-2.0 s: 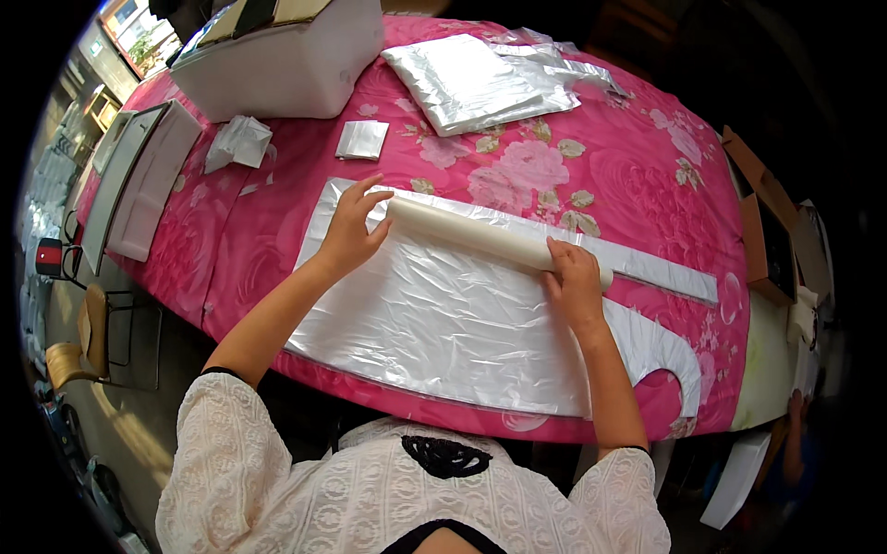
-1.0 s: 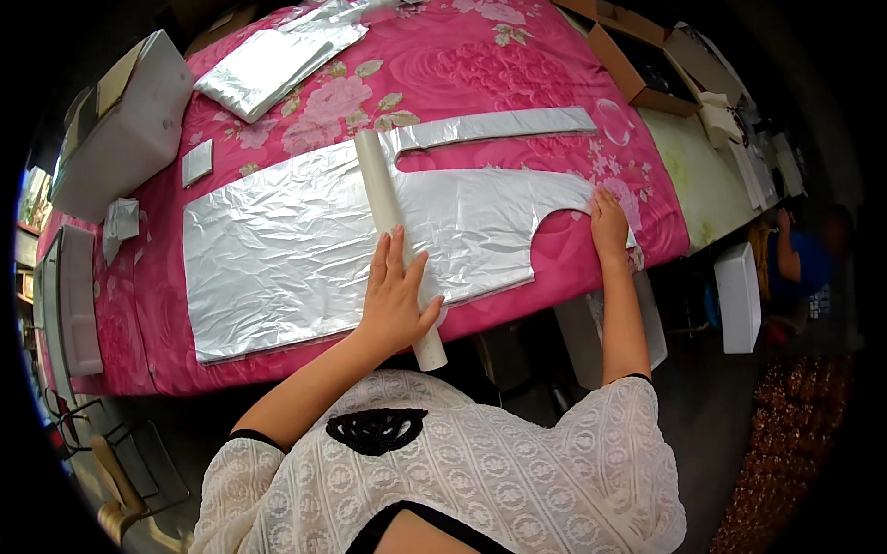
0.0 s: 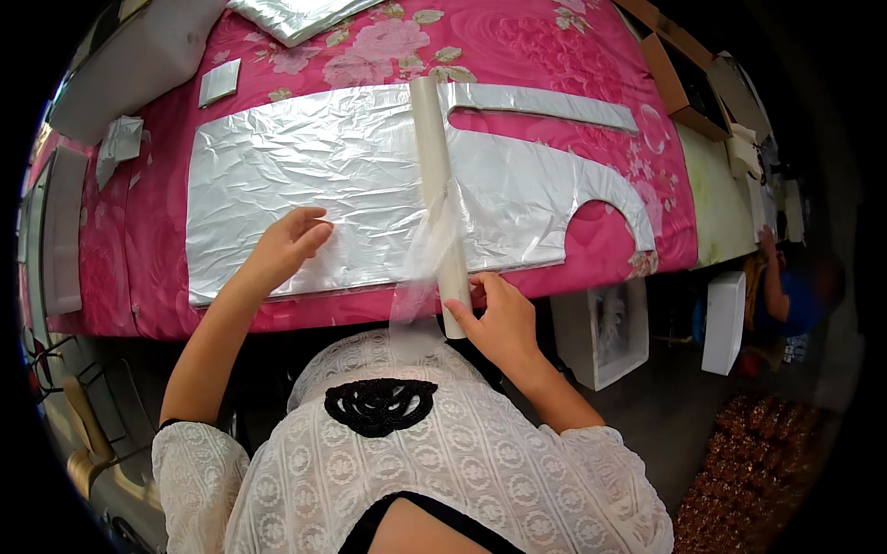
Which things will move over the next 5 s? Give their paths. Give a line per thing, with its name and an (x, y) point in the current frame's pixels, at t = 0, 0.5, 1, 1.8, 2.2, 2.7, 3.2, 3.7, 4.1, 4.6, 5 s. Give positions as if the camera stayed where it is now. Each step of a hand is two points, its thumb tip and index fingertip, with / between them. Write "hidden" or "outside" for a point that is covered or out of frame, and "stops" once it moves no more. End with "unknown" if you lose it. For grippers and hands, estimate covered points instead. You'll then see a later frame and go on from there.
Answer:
cream-white roller tube: (441, 205) (453, 211) (444, 218) (442, 210) (442, 210) (442, 210) (441, 214) (266, 239) (214, 235) (239, 200) (319, 198)
thin translucent plastic apron: (409, 215) (405, 212) (351, 200) (345, 188) (348, 182) (326, 187) (315, 192) (261, 208) (216, 209) (247, 148) (331, 146)
left hand: (324, 223)/(324, 216) (356, 254)/(355, 251) (241, 197)/(245, 173) (415, 225)/(414, 181) (418, 226)/(416, 182) (426, 228)/(423, 181) (312, 248)/(311, 204) (196, 296)/(191, 271) (253, 333)/(227, 319) (273, 312)/(284, 289) (308, 274)/(332, 264)
right hand: (451, 304)/(473, 287) (453, 314)/(470, 309) (445, 326)/(469, 322) (428, 123)/(432, 148) (560, 74)/(538, 66) (200, 227)/(216, 189) (459, 248)/(444, 201) (234, 306)/(221, 285) (199, 265)/(181, 234) (202, 186)/(224, 155) (288, 195)/(297, 173)

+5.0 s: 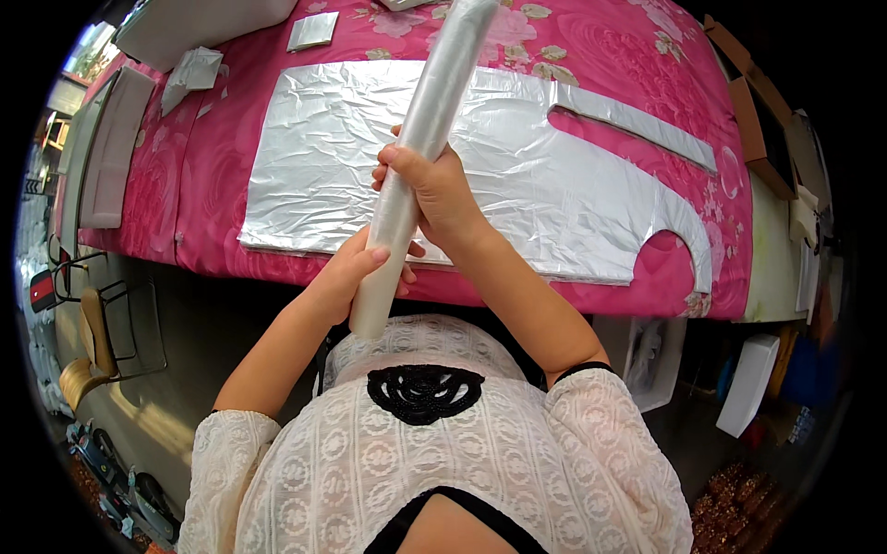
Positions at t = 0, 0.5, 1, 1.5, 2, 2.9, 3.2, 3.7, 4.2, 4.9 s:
cream-white roller tube: (413, 163) (392, 249) (394, 252) (376, 315) (461, 193) (599, 158) (467, 223) (472, 98) stops
thin translucent plastic apron: (431, 115) (424, 202) (422, 214) (549, 170) (457, 176) (462, 183) (457, 187) (454, 202) (456, 215) (460, 189)
left hand: (385, 238)/(407, 234) (368, 300)/(380, 304) (376, 324)/(374, 301) (326, 355)/(336, 343) (429, 241)/(446, 207) (435, 312)/(464, 248) (445, 292)/(473, 259) (434, 306)/(462, 284) (421, 268)/(451, 238) (459, 246)/(452, 192)
right hand: (382, 152)/(390, 134) (504, 87)/(511, 87) (471, 139)/(474, 147) (623, 118)/(619, 120) (510, 96)/(511, 102) (589, 175)/(599, 141) (485, 232)/(463, 200) (483, 129)/(461, 99) (473, 254)/(462, 237) (467, 199)/(477, 211)

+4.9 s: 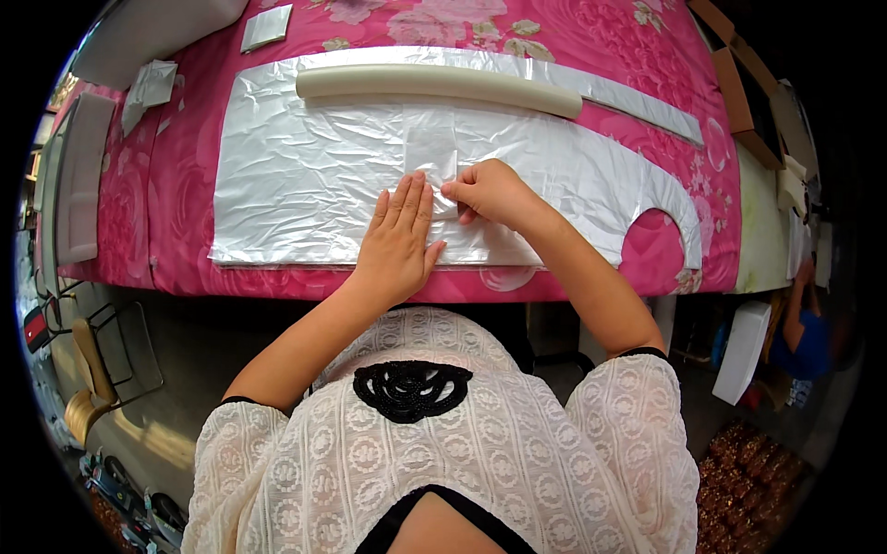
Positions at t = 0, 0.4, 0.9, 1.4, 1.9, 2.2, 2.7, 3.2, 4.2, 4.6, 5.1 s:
thin translucent plastic apron: (434, 180) (429, 175) (435, 217) (429, 195) (435, 228) (432, 228) (431, 235) (427, 207) (433, 206) (415, 204) (319, 279)
left hand: (437, 240)/(426, 185) (426, 219)/(426, 173) (406, 263)/(423, 232) (419, 215)/(403, 181) (418, 267)/(424, 263) (418, 273)/(423, 269) (402, 265)/(422, 255) (407, 217)/(373, 170) (462, 258)/(426, 177) (398, 286)/(396, 259) (323, 283)/(321, 275)
right hand: (442, 190)/(454, 202) (449, 208)/(435, 168) (460, 239)/(441, 231) (448, 205)/(454, 203) (463, 268)/(458, 261) (457, 276)/(449, 270) (457, 265)/(446, 260) (445, 206)/(459, 229) (448, 225)/(465, 227) (400, 211)/(400, 164) (338, 270)/(339, 260)

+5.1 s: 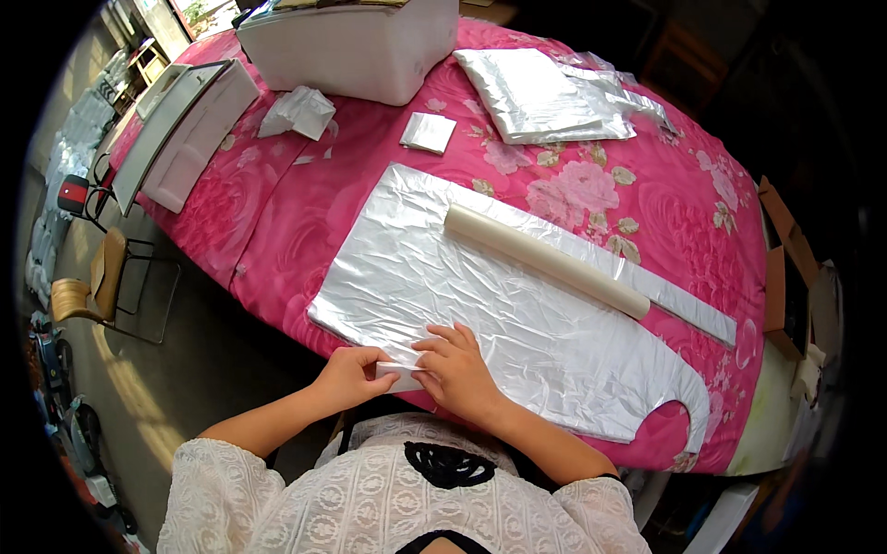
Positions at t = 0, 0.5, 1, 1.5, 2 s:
cream-white roller tube: (549, 259) (549, 259) (529, 290) (557, 348) (580, 364)
thin translucent plastic apron: (399, 375) (430, 132) (446, 134) stops
thin translucent plastic apron: (492, 312) (492, 312) (492, 312) (509, 312) (511, 318)
left hand: (396, 378)/(396, 369) (420, 125)/(406, 109) (491, 333)/(515, 288) (546, 404)/(572, 368) (579, 417)/(590, 378)
right hand: (417, 375)/(421, 367) (487, 356)/(491, 333) (539, 354)/(557, 321) (686, 402)/(698, 392) (618, 409)/(630, 410)

